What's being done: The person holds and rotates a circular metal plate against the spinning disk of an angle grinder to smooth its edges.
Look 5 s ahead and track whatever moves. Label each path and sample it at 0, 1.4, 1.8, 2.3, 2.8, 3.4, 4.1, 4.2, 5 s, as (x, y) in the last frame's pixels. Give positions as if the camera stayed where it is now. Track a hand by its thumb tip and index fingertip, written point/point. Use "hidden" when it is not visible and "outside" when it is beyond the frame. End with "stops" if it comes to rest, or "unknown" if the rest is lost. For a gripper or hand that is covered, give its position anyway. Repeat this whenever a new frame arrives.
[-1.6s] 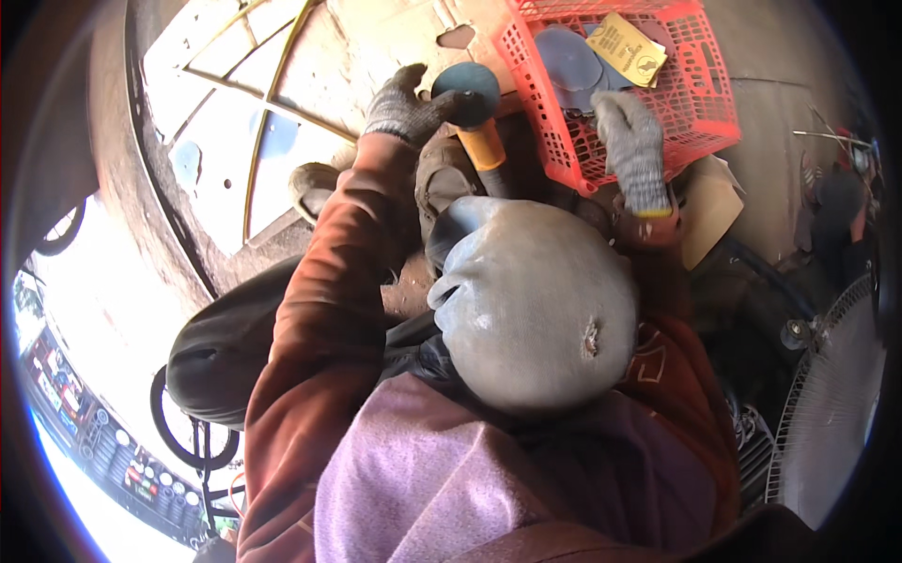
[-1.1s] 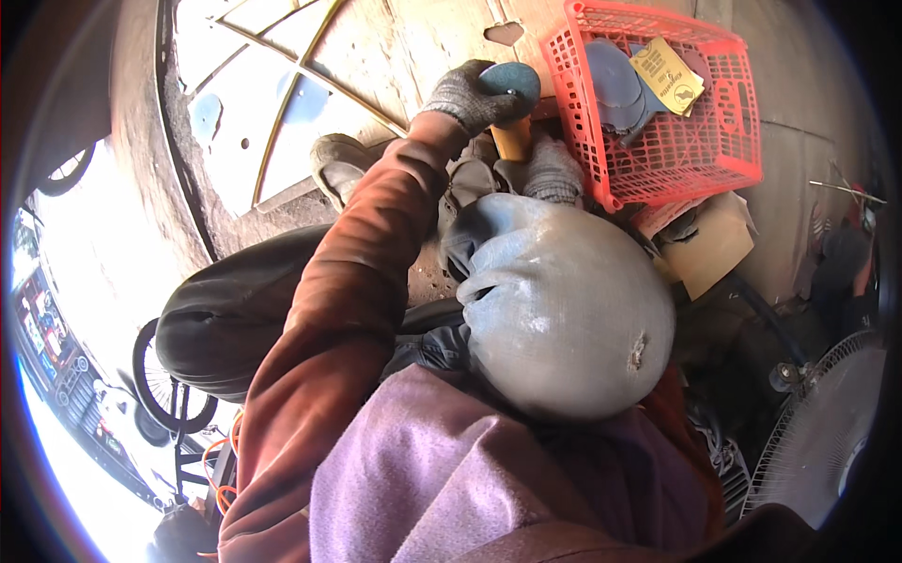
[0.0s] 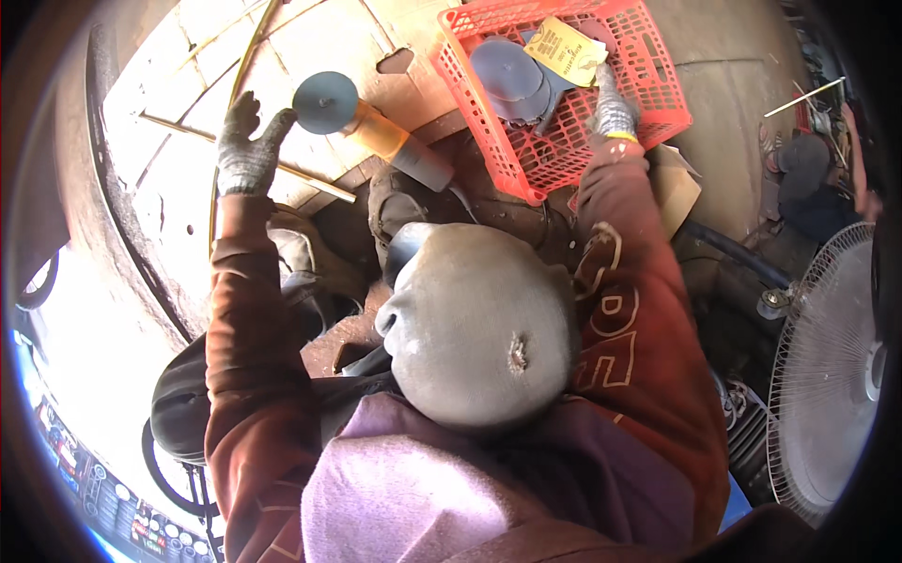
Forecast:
square blue sandpaper sheets with yellow backing: (567, 51) (384, 152) (382, 175) (325, 92) (345, 69) (393, 35) (335, 101) stops
left hand: (292, 111)/(252, 95) (334, 130)/(341, 107) (351, 149)/(340, 128) (310, 90)/(273, 82) (299, 80)/(313, 83) (329, 98)/(321, 100) (313, 101)/(301, 108) (315, 103)/(301, 109) (327, 102)/(318, 103)
right hand: (590, 66)/(605, 98) (402, 131)/(394, 117) (391, 168)/(392, 156) (335, 91)/(357, 73) (355, 60)/(360, 61) (412, 26)/(417, 51) (344, 93)/(360, 84) (344, 96)/(367, 79) (341, 99)/(376, 80)

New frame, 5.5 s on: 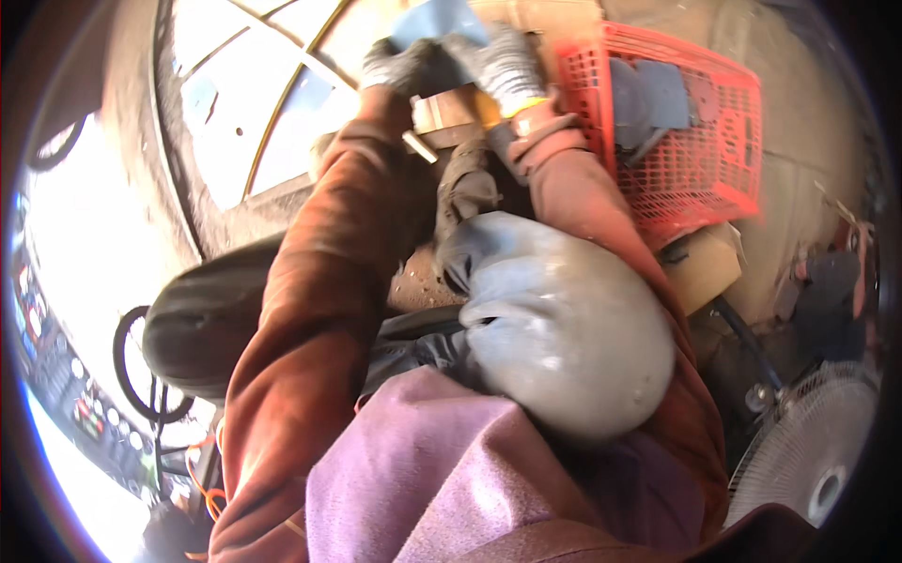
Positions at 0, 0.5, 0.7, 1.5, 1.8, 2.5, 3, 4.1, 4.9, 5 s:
square blue sandpaper sheets with yellow backing: (440, 34) (443, 53) (438, 53) (428, 59) hidden hidden hidden hidden hidden hidden
square blue sandpaper sheets: (660, 94) (660, 94) (657, 91) (513, 25) (441, 48) (444, 59) stops
left hand: (440, 45)/(424, 50) (414, 52)/(386, 46) (391, 78)/(366, 71) (384, 45)/(391, 40) (402, 40)/(397, 39) (424, 47)/(403, 45) (439, 60)/(420, 53) (345, 69)/(351, 46) (403, 74)/(394, 46) (403, 78)/(392, 43)
right hand: (454, 43)/(497, 33) (652, 95)/(670, 97) (668, 101)/(679, 130) (572, 47)/(564, 50) (468, 68)/(470, 68) (445, 49)/(494, 46) (450, 52)/(489, 50) (434, 41)/(439, 6) (440, 59)/(439, 16) (438, 61)/(438, 17)

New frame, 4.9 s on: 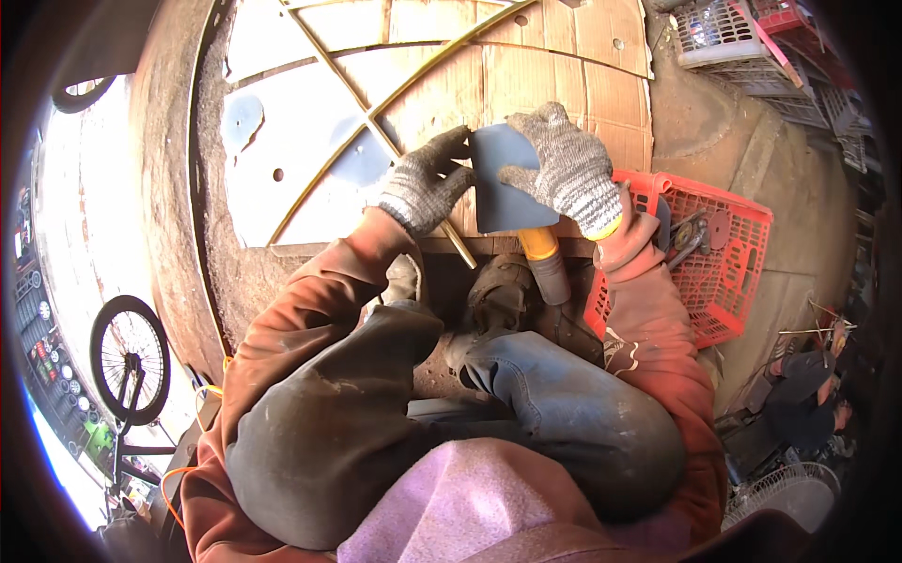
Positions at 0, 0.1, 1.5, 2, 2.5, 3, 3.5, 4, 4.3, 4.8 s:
left hand: (472, 173)/(469, 137) (472, 179)/(469, 136) (478, 132)/(481, 137) (476, 133)/(480, 132) stops
right hand: (513, 170)/(523, 122) (510, 173)/(521, 122) (503, 170)/(500, 133) (497, 156)/(504, 137) (509, 144)/(526, 131) (506, 158)/(500, 127) (503, 161)/(490, 142) (502, 160)/(492, 126) (495, 166)/(485, 133) (494, 166)/(489, 145)

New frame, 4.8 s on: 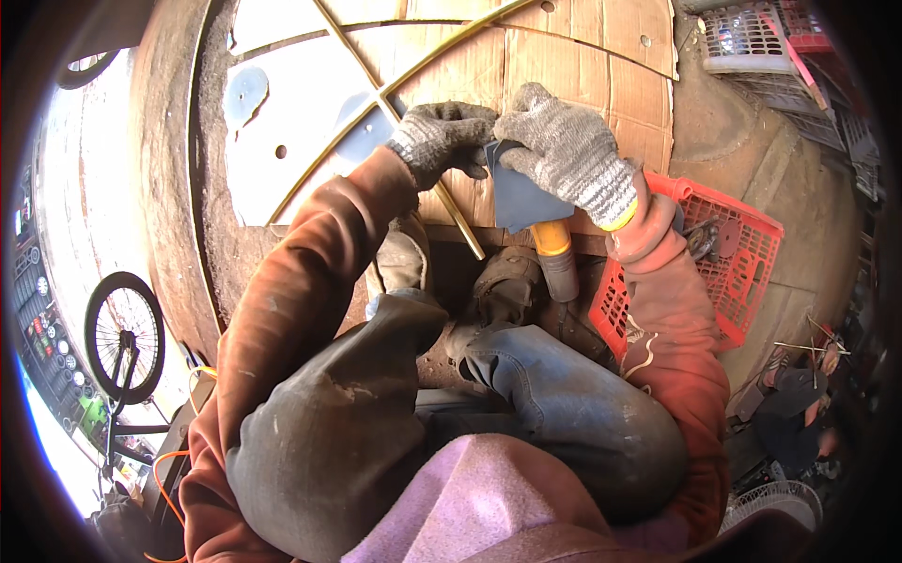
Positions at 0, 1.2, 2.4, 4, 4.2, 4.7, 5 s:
left hand: (489, 124)/(496, 123) (442, 119)/(450, 107) (469, 132)/(498, 117) (489, 139)/(492, 127) (490, 138)/(495, 128) (491, 164)/(503, 138) (461, 128)/(470, 108)
right hand: (509, 154)/(505, 132) (525, 148)/(529, 115) (533, 145)/(531, 125) (534, 140)/(542, 120) (536, 138)/(550, 118) (523, 156)/(512, 130) (525, 156)/(527, 136)

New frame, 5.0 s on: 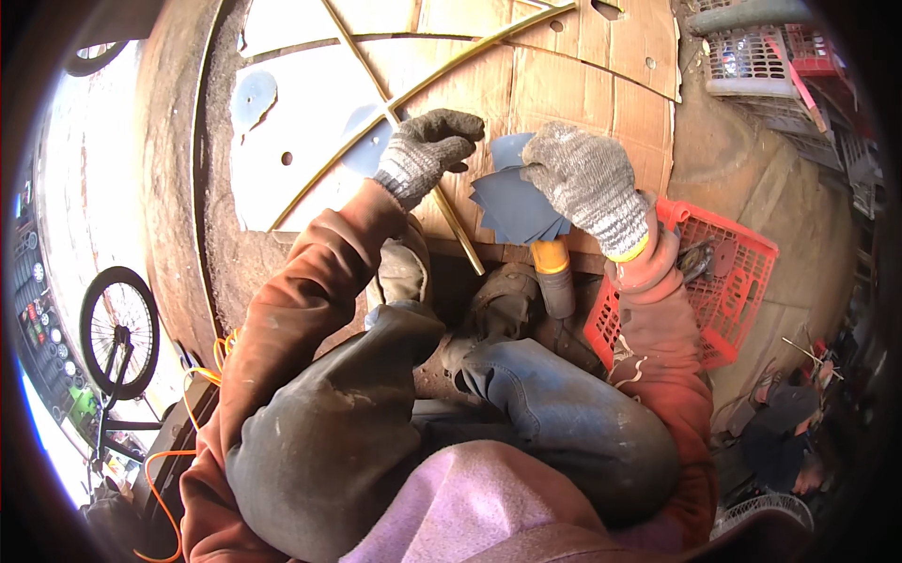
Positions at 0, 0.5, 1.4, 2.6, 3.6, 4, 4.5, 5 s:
left hand: (468, 145)/(478, 126) (491, 160)/(492, 141) (506, 139)/(513, 125) (504, 138)/(505, 138) (490, 145)/(506, 136) (484, 143)/(499, 133) (499, 152)/(502, 154) (492, 163)/(493, 162)
right hand: (530, 176)/(533, 157) (530, 173)/(536, 154) (530, 164)/(537, 141) (538, 171)/(544, 151) (542, 163)/(539, 138) (542, 168)/(537, 146) (542, 166)/(544, 151) (547, 171)/(554, 156)

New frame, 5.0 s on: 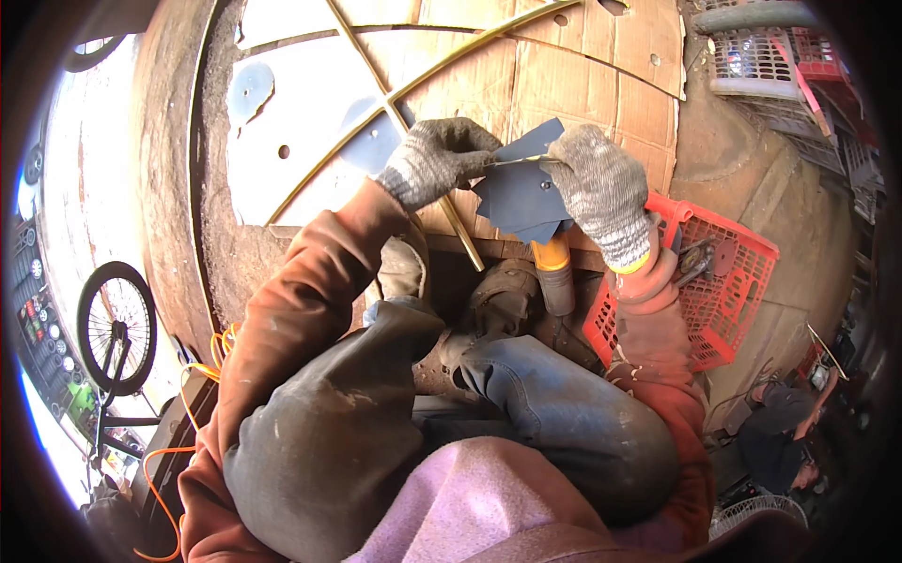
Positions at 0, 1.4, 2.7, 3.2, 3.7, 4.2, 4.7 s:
square blue sandpaper sheets: (528, 186) (523, 166) (560, 147) stops
round blue sanding disc: hidden (685, 261) (760, 271) (542, 181) (360, 153) stops
round blue sanding disc with frayed edge: hidden (676, 294) (719, 284) (528, 250) (545, 209) (536, 205) (539, 185)
left hand: (496, 158)/(497, 157) (516, 165)/(503, 154) (527, 152)/(502, 97) (525, 178)/(530, 167) (359, 142)/(341, 115) (533, 201)/(518, 178) (539, 177)/(516, 155)
right hand: (552, 168)/(560, 153) (580, 177)/(609, 153) (750, 282)/(744, 268) (586, 230)/(584, 227) (586, 231)/(587, 233) (555, 221)/(571, 207) (563, 188)/(586, 175)

